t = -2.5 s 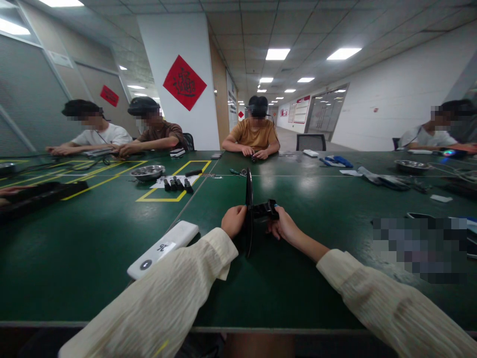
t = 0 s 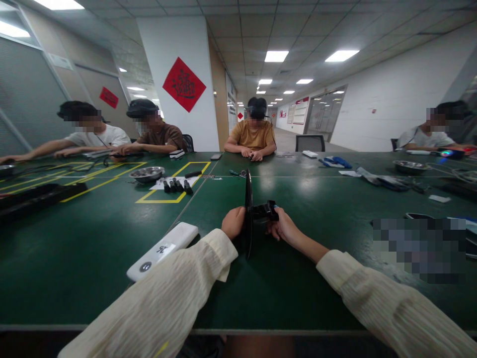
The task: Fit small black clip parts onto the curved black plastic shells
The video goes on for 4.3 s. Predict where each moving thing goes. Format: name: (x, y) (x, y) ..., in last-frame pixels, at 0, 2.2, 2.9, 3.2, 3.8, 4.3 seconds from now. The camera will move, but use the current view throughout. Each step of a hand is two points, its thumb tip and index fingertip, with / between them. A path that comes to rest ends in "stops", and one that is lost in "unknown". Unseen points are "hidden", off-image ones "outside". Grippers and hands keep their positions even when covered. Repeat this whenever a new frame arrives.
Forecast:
left hand: (245, 209)/(248, 220) (235, 200)/(236, 201) (212, 198)/(212, 199) (210, 197)/(210, 198) (208, 194)/(210, 196) (224, 194)/(223, 190)
right hand: (273, 207)/(264, 222) (280, 195)/(278, 188) (237, 213)/(242, 195) (219, 238)/(225, 219) (222, 259)/(213, 233) (216, 241)/(216, 219)

